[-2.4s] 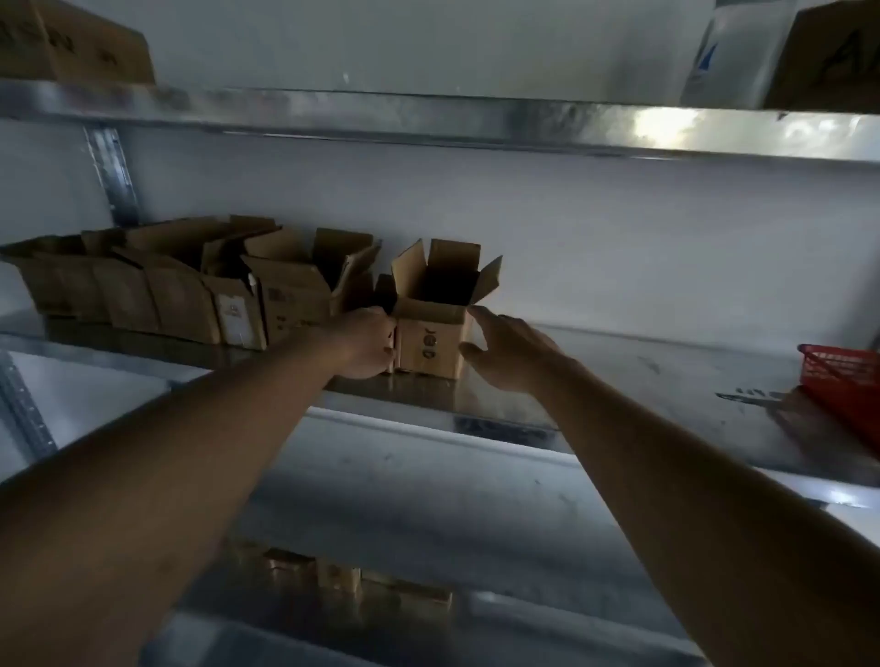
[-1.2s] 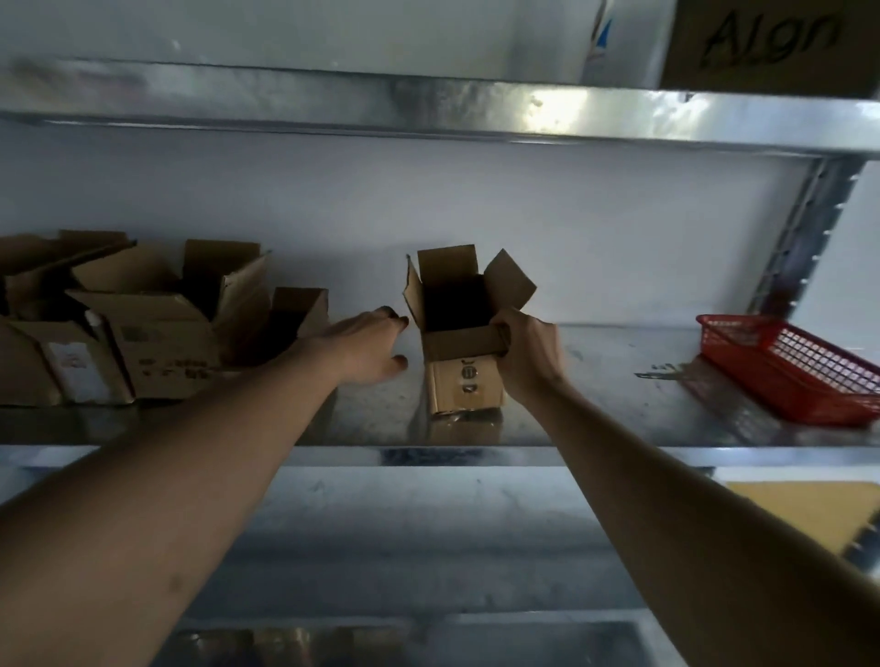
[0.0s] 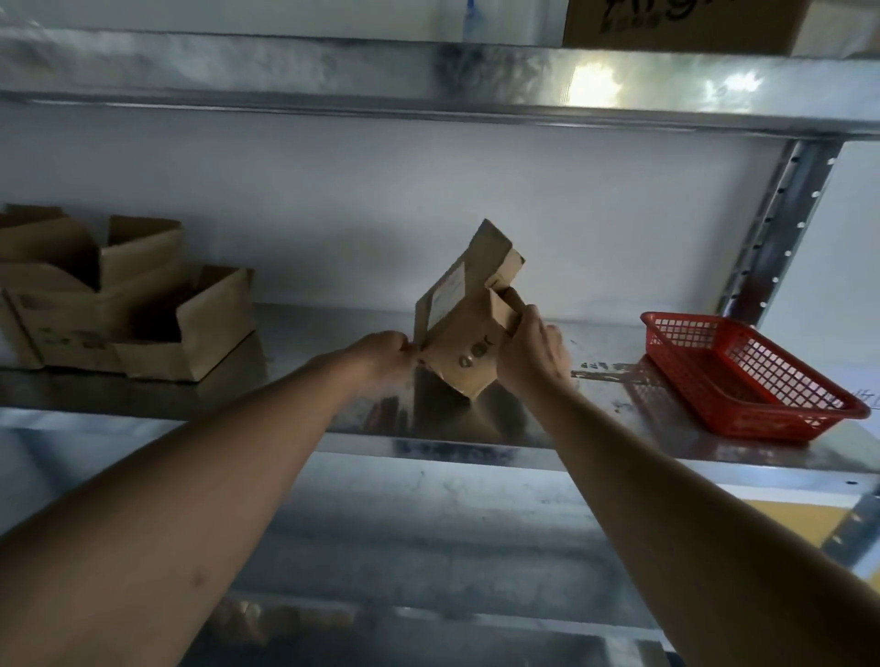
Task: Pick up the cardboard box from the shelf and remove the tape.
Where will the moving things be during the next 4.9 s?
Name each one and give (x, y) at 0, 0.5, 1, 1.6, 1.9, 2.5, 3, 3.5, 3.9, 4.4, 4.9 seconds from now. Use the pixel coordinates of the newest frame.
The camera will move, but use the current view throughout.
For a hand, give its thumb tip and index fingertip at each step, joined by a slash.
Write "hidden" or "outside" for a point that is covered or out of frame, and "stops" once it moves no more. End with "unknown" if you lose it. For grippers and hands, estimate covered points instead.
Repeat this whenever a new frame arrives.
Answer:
small brown cardboard box: (467, 323) (462, 313) (511, 353) (519, 364) (510, 359) (501, 355) (500, 354) (492, 354) (487, 353) (477, 352) (476, 350)
left hand: (423, 343)/(410, 362) (444, 288)/(443, 254) (520, 351)/(547, 309) (542, 360)/(539, 298) (500, 312)/(509, 316) (483, 311)/(512, 313) (490, 307)/(506, 303) (489, 305)/(507, 309) (490, 307)/(504, 317) (483, 305)/(501, 307) (505, 312)/(499, 318)
right hand: (510, 331)/(508, 324) (435, 344)/(465, 347) (569, 353)/(565, 374) (573, 317)/(553, 313) (555, 316)/(544, 317) (501, 322)/(509, 323) (506, 328)/(510, 326) (509, 319)/(508, 323) (478, 329)/(487, 314) (489, 334)/(480, 330) (513, 328)/(528, 325)

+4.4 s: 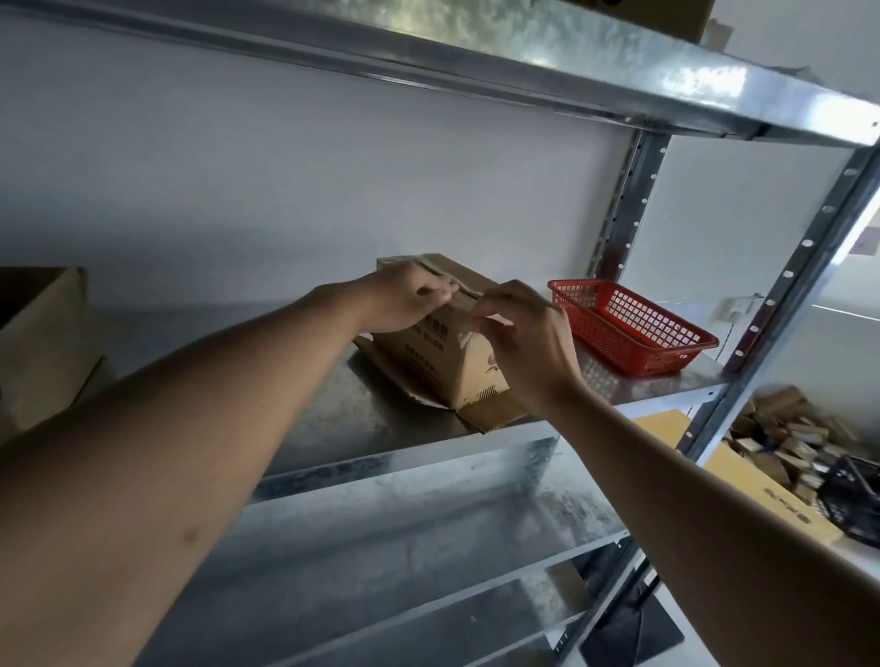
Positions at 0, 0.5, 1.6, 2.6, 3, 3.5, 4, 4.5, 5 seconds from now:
small brown cardboard box: (443, 341) (449, 339) (479, 336) (480, 336) (490, 325) (537, 325) (543, 324) (531, 337) (467, 342)
left hand: (448, 290)/(457, 289) (480, 295)/(464, 302) (519, 303)/(497, 303) (524, 313)/(508, 285) (533, 299)/(513, 277) (579, 297)/(558, 273) (570, 278)/(552, 274) (560, 289)/(534, 294) (437, 310)/(472, 297)
right hand: (477, 321)/(470, 318) (493, 311)/(512, 307) (514, 320)/(512, 303) (533, 307)/(529, 305) (552, 312)/(562, 303) (615, 290)/(615, 285) (627, 303)/(620, 301) (561, 297)/(550, 301) (522, 310)/(502, 282)

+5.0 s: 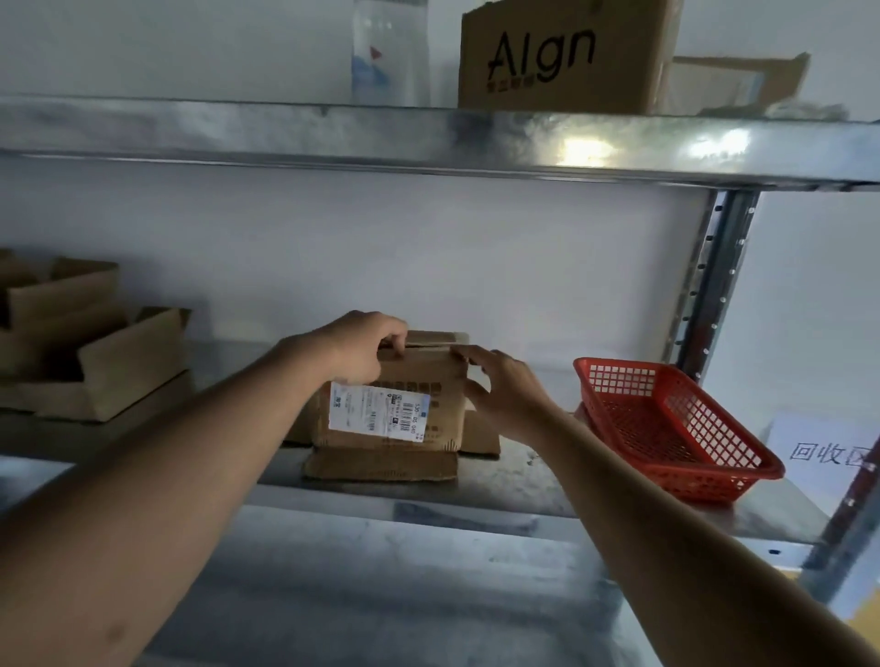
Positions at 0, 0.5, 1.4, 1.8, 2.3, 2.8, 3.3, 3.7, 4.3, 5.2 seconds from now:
small brown cardboard box: (393, 402) (399, 398) (386, 391) (387, 390) (388, 390) (377, 385) (383, 385) (386, 383) stops
piece of clear tape: hidden hidden hidden hidden hidden hidden (403, 355) (429, 357) (472, 339) (460, 354)
left hand: (366, 366)/(404, 358) (409, 348)/(429, 349) (396, 338)/(419, 339) (391, 337)/(415, 338) (394, 338)/(414, 343) (392, 337)/(413, 337) (393, 337)/(420, 336) (407, 342)/(419, 340) (430, 341)/(446, 339) (426, 358)/(446, 342)
right hand: (464, 379)/(452, 348) (444, 373)/(423, 365) (393, 379)/(391, 361) (379, 365)/(380, 360) (390, 357)/(382, 366) (397, 366)/(394, 361) (418, 365)/(408, 358) (444, 350)/(444, 353) (500, 342)/(487, 326) (468, 352)/(468, 344)

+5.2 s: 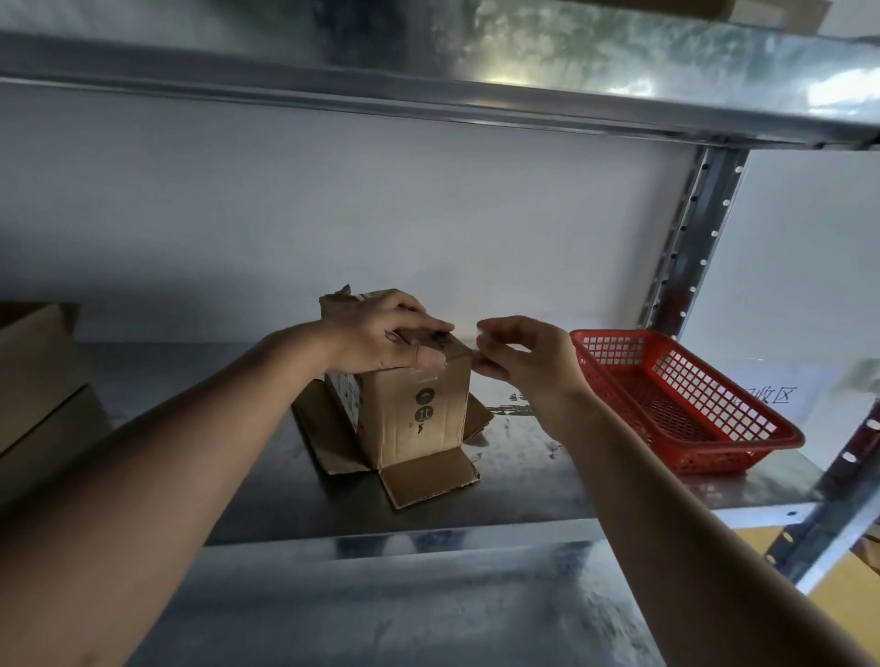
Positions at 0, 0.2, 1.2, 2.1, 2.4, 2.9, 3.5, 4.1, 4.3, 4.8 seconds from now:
small brown cardboard box: (397, 388) (401, 386) (430, 389) (572, 416) (568, 416) (576, 422) (517, 408) (503, 406) stops
piece of clear tape: (472, 344) (467, 344) (509, 347) (653, 398) (647, 404) (657, 424) stops
left hand: (445, 357)/(455, 330) (446, 358)/(457, 331) (480, 359)/(487, 333) (631, 379)/(613, 349) (623, 380)/(606, 349) (647, 383)/(611, 352) (543, 343)/(544, 332) (537, 341)/(539, 336) stops
right hand: (483, 341)/(481, 331) (470, 349)/(465, 341) (522, 333)/(515, 327) (658, 389)/(658, 374) (647, 404)/(661, 387) (654, 383)/(646, 373) (592, 369)/(595, 373) (602, 352)/(600, 350) stops

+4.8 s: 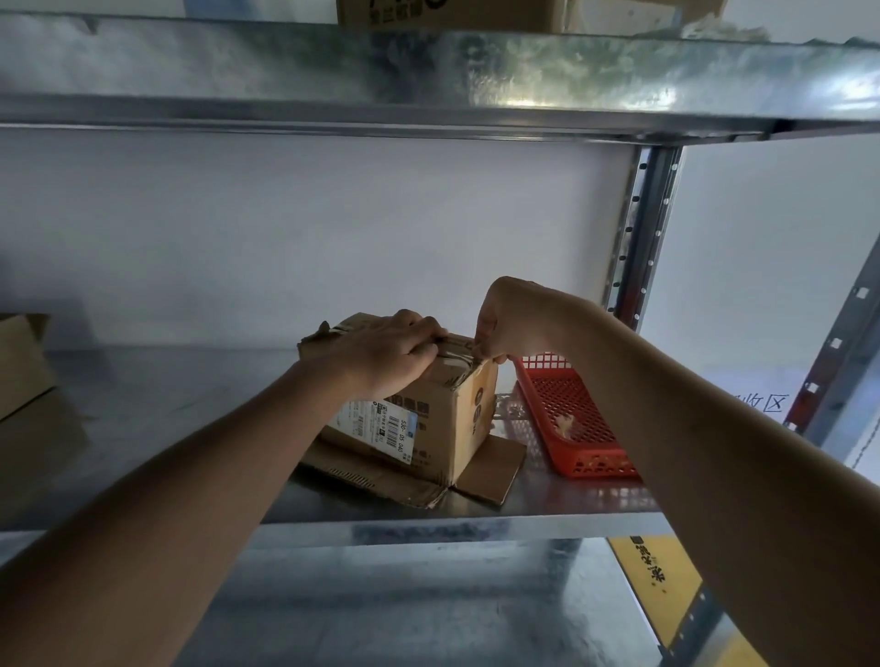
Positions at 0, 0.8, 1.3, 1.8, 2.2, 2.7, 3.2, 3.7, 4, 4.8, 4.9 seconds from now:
right hand: (488, 350)/(489, 351) (472, 365)/(469, 361) (473, 364)/(472, 352) (467, 374)/(471, 361) (479, 370)/(477, 367) (487, 374)/(472, 384) (479, 372)/(475, 375) (483, 379)/(483, 373) (482, 385)/(473, 382) (487, 382)/(482, 372) (480, 382)/(481, 376)

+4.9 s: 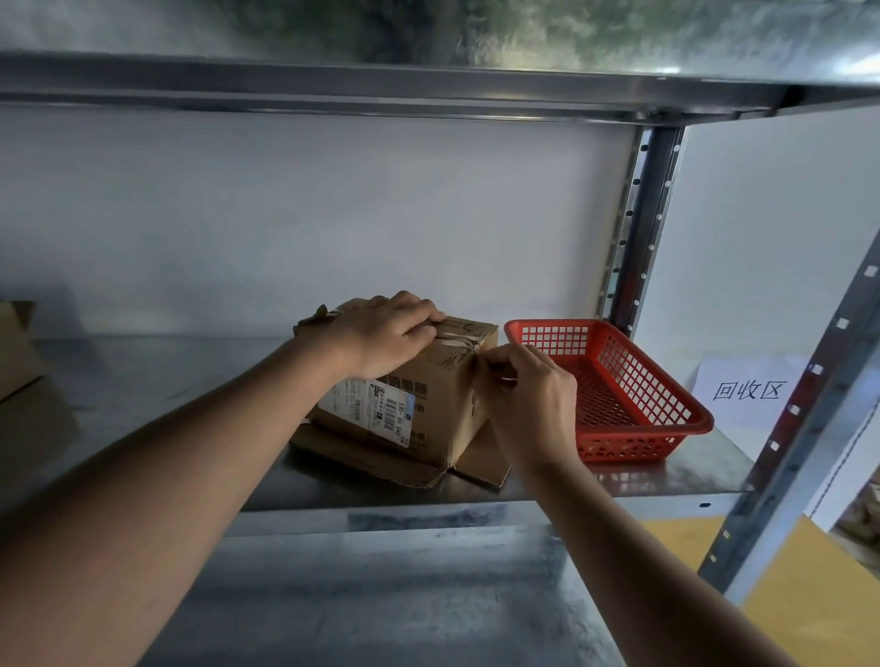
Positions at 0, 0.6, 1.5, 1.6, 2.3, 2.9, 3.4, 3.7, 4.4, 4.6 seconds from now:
small brown cardboard box: (396, 386) (398, 390) (408, 385) (408, 386) (406, 385) (371, 392) (335, 394) (304, 395) stops
piece of clear tape: hidden hidden hidden hidden (455, 305) (415, 317) (398, 300) (413, 300) (367, 313) (375, 318)
left hand: (432, 322)/(442, 319) (459, 329)/(465, 319) (468, 349)/(474, 335) (465, 348)/(469, 331) (463, 332)/(469, 317) (404, 321)/(377, 318) (368, 347)/(365, 331) (304, 360)/(356, 314) (354, 339)/(374, 325) (354, 339)/(375, 324)
right hand: (480, 366)/(480, 359) (499, 335)/(500, 343) (476, 343)/(468, 340) (470, 336)/(463, 337) (474, 289)/(460, 293) (438, 303)/(434, 305) (439, 273)/(425, 278) (443, 248)/(442, 245) (374, 303)/(358, 277) (377, 314)/(363, 305)

